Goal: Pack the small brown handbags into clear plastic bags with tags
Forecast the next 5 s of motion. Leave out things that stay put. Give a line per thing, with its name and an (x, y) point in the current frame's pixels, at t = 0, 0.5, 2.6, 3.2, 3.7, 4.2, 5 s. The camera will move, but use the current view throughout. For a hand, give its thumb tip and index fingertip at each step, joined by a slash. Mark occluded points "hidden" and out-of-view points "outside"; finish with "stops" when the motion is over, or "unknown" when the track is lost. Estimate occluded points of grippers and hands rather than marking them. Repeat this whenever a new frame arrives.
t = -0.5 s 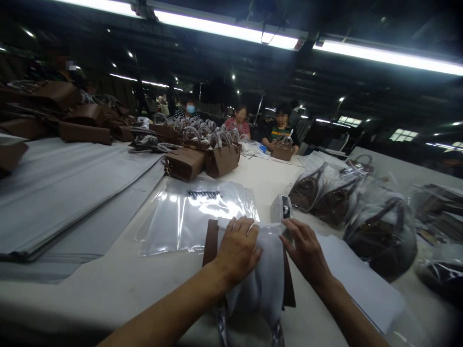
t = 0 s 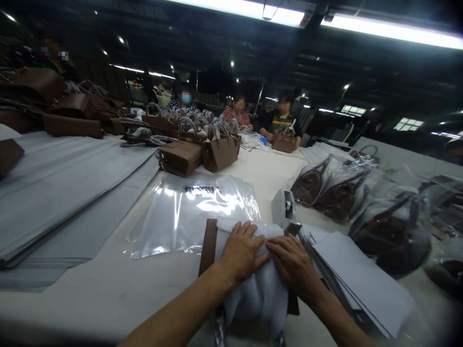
brown handbag wrapped in white foam: (251, 272) (249, 269) (215, 275) (210, 242) (163, 264) (172, 253) (178, 247)
white-faced cardboard sheet: hidden hidden (261, 253) (251, 257) (220, 264) (220, 241) (218, 243)
clear plastic bag with black logo: (197, 212) (197, 212) (197, 212) (197, 212) (197, 212) (201, 206) (222, 196)
left hand: (269, 255)/(266, 238) (264, 255)/(261, 236) (196, 253)/(199, 243) (214, 245)/(201, 220) (171, 267)/(164, 246) (179, 260)/(174, 236) (214, 204)/(209, 180)
right hand: (275, 251)/(265, 242) (278, 229)/(278, 205) (241, 285)/(236, 268) (286, 263)/(276, 259) (250, 228)/(249, 223) (212, 221)/(218, 224) (247, 198)/(251, 202)

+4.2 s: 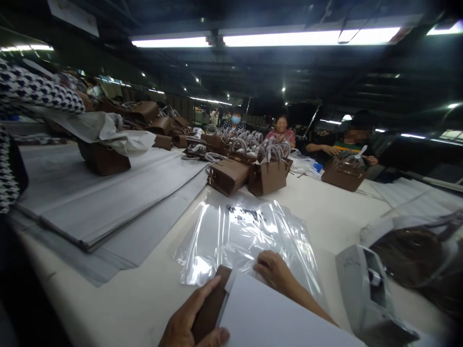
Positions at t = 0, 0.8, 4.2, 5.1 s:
brown handbag wrapped in white foam: (214, 307) (221, 301) outside outside
clear plastic bag with black logo: (246, 239) (280, 241) (244, 240) (244, 240)
left hand: (222, 326)/(219, 280) (272, 253)/(266, 215) (239, 314)/(242, 291) (219, 298)/(234, 292)
right hand: (257, 264)/(262, 270) (315, 255)/(320, 262) outside (253, 296)/(246, 307)

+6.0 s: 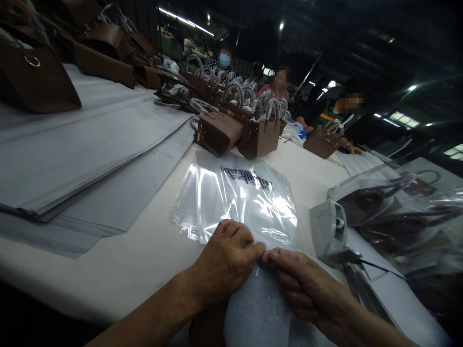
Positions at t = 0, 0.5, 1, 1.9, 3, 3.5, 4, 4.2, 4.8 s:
brown handbag wrapped in white foam: (257, 308) (263, 315) (269, 313) hidden (261, 267) stops
clear plastic bag with black logo: (237, 200) (237, 200) (237, 200) (237, 200) (237, 200) (247, 205) (252, 203) stops
brown cardboard base insert: hidden hidden hidden hidden hidden (354, 231) (359, 249) (362, 259) (352, 254)
left hand: (247, 253)/(266, 246) (267, 256)/(261, 251) (279, 288)/(266, 251) unknown
right hand: (272, 253)/(268, 264) (283, 263)/(268, 284) (374, 341)/(364, 298) (381, 297)/(360, 279) unknown

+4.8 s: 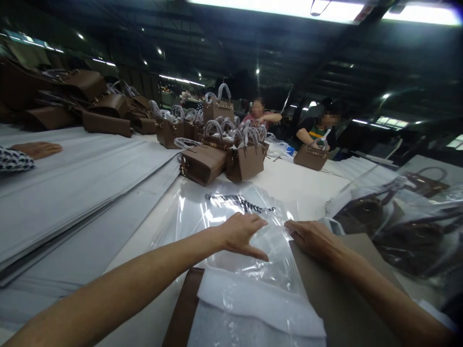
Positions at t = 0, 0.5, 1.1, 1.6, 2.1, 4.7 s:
clear plastic bag with black logo: (239, 231) (240, 232) (233, 222) (235, 222) (237, 229) (239, 234)
brown cardboard base insert: (347, 289) (393, 308) (368, 312) (367, 341) (344, 302) hidden
left hand: (262, 249)/(264, 229) (269, 251)/(255, 243) (279, 274)/(270, 248) (264, 260)/(263, 249) (262, 243)/(263, 240) (270, 216)/(262, 218)
right hand: (292, 230)/(291, 234) (305, 266)/(285, 250) (302, 276)/(286, 265) (287, 263)/(276, 250) (286, 245)/(284, 244) unknown

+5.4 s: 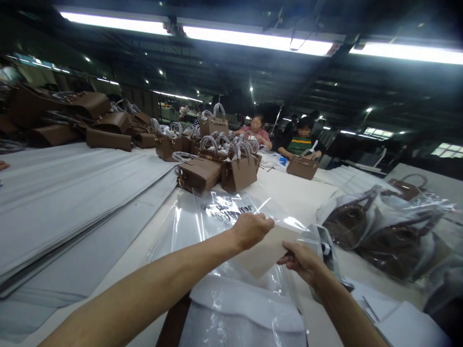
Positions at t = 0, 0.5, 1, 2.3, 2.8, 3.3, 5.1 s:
brown handbag wrapped in white foam: (235, 316) (235, 316) (235, 316) (235, 316) (235, 316) (235, 316) (188, 285)
clear plastic bag with black logo: (235, 241) (229, 237) (226, 238) (232, 245) (224, 244) stops
brown cardboard base insert: (269, 251) (237, 212) (241, 214) stops
white-faced cardboard sheet: hidden hidden outside hidden outside outside (250, 345)
left hand: (272, 226)/(268, 228) (257, 251)/(254, 252) (253, 245)/(249, 249) (241, 244)/(239, 248) (213, 298)/(210, 296) (207, 303)/(209, 290) (209, 305)/(199, 308)
right hand: (281, 240)/(278, 247) (246, 216)/(244, 221) (392, 329)/(399, 311) unknown

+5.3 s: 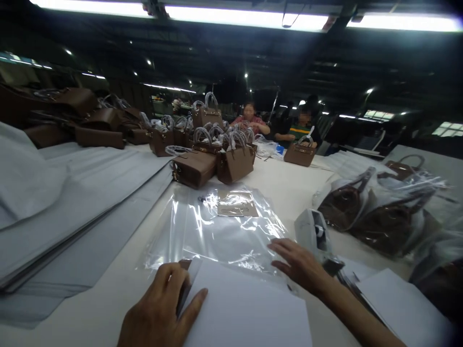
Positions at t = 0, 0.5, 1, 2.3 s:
brown handbag wrapped in white foam: (188, 275) (179, 302) stops
white-faced cardboard sheet: (247, 308) (239, 303) stops
left hand: (198, 291)/(189, 287) (211, 232)/(210, 233) (228, 227)/(223, 235) (182, 237)/(185, 231)
right hand: (277, 264)/(269, 250) (240, 264)/(242, 261) (236, 231)/(238, 234) (294, 264)/(297, 264)

